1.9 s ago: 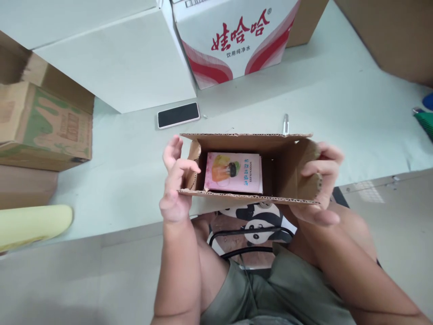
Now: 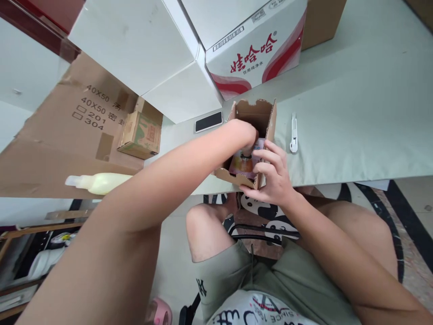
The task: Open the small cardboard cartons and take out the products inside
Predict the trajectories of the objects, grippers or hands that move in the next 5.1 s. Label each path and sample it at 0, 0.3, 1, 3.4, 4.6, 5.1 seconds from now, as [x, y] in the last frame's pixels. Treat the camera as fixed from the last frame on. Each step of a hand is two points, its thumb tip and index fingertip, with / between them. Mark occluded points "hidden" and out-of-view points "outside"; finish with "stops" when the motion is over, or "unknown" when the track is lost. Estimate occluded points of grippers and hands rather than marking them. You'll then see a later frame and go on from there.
plain brown carton with notched flaps: [249, 144] [242, 144] [240, 145] [225, 143] [210, 132] [240, 142]
pink product box: hidden [244, 158] [243, 159] outside [267, 57] [267, 57]
right hand: [240, 185]/[250, 172] [239, 183]/[247, 173] [238, 182]/[245, 171] [257, 4]/[253, 23] [291, 112]/[303, 103] unknown

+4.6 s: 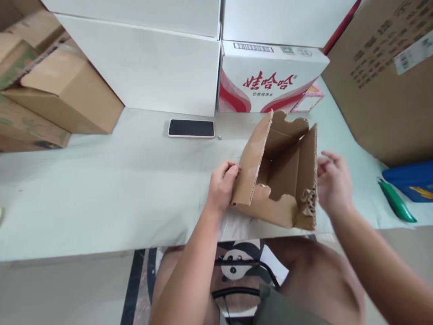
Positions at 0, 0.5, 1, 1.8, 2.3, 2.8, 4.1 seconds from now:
plain brown carton with notched flaps: [276, 173] [306, 197] [310, 138] [315, 85] [351, 112] stops
plain brown taped carton: [71, 90] [71, 90] [71, 90] [71, 90] [71, 90] [79, 95] [250, 204]
left hand: [238, 166]/[238, 174] [283, 218]/[268, 215] [276, 204]/[266, 208] [257, 186]/[244, 191] [227, 199]/[214, 204] [191, 194]/[184, 194] [224, 176]/[217, 163]

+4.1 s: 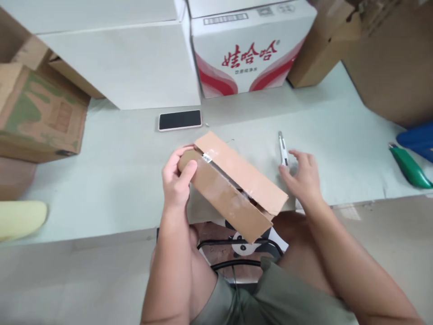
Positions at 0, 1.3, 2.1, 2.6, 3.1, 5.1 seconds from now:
white utility knife: [283, 151] [281, 213] [280, 161] [280, 149] stops
plain brown taped carton: [233, 185] [249, 197] [262, 196] [257, 195] [255, 212] [254, 197]
white product box with chocolate pictures: hidden hidden [254, 187] [250, 189] [245, 209] [247, 203]
left hand: [196, 160]/[194, 150] [217, 175]/[208, 165] [213, 176]/[206, 165] [204, 176]/[198, 165] [203, 191]/[195, 176] [199, 202]/[213, 190]
right hand: [283, 167]/[286, 156] [288, 228]/[266, 219] unknown

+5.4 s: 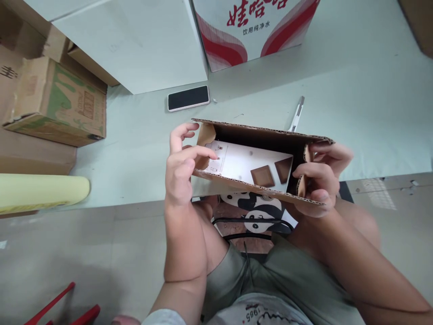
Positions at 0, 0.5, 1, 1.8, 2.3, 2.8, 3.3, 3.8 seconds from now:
plain brown taped carton: [258, 161] [250, 164] [240, 164] [238, 151] [220, 155] [222, 159] [225, 163] [240, 169]
white product box with chocolate pictures: [249, 166] [243, 167] [302, 182] [302, 162] [248, 164] [248, 169] [264, 183] [236, 86]
left hand: [193, 161]/[213, 162] [169, 148]/[183, 162] [223, 134]/[206, 166] [245, 133]/[235, 129] [207, 154]/[196, 131] [206, 185]/[206, 127] [211, 202]/[207, 139] unknown

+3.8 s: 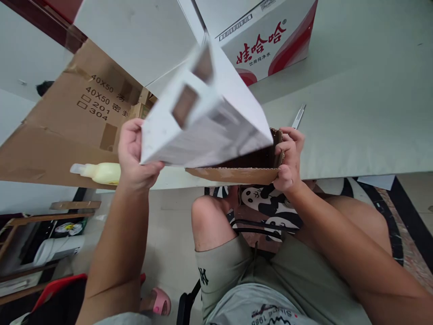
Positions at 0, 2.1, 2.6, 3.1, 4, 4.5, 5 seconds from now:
plain brown taped carton: [240, 162] [249, 119] [249, 119] [249, 119] [267, 98] hidden hidden
white product box with chocolate pictures: [203, 113] [223, 42] [291, 32] [338, 25] [306, 24] [306, 24] hidden
right hand: [280, 168]/[271, 155] [244, 3]/[235, 33] unknown

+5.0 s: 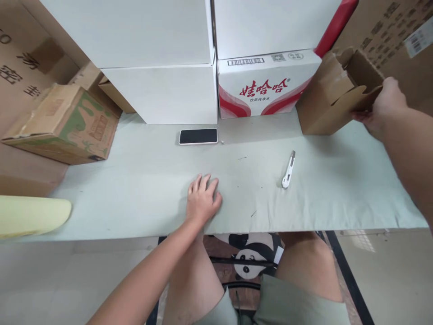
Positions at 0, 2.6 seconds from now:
brown carton with green print: [64, 125] [114, 156]
left hand: [215, 192]/[216, 181] [110, 150]/[101, 150]

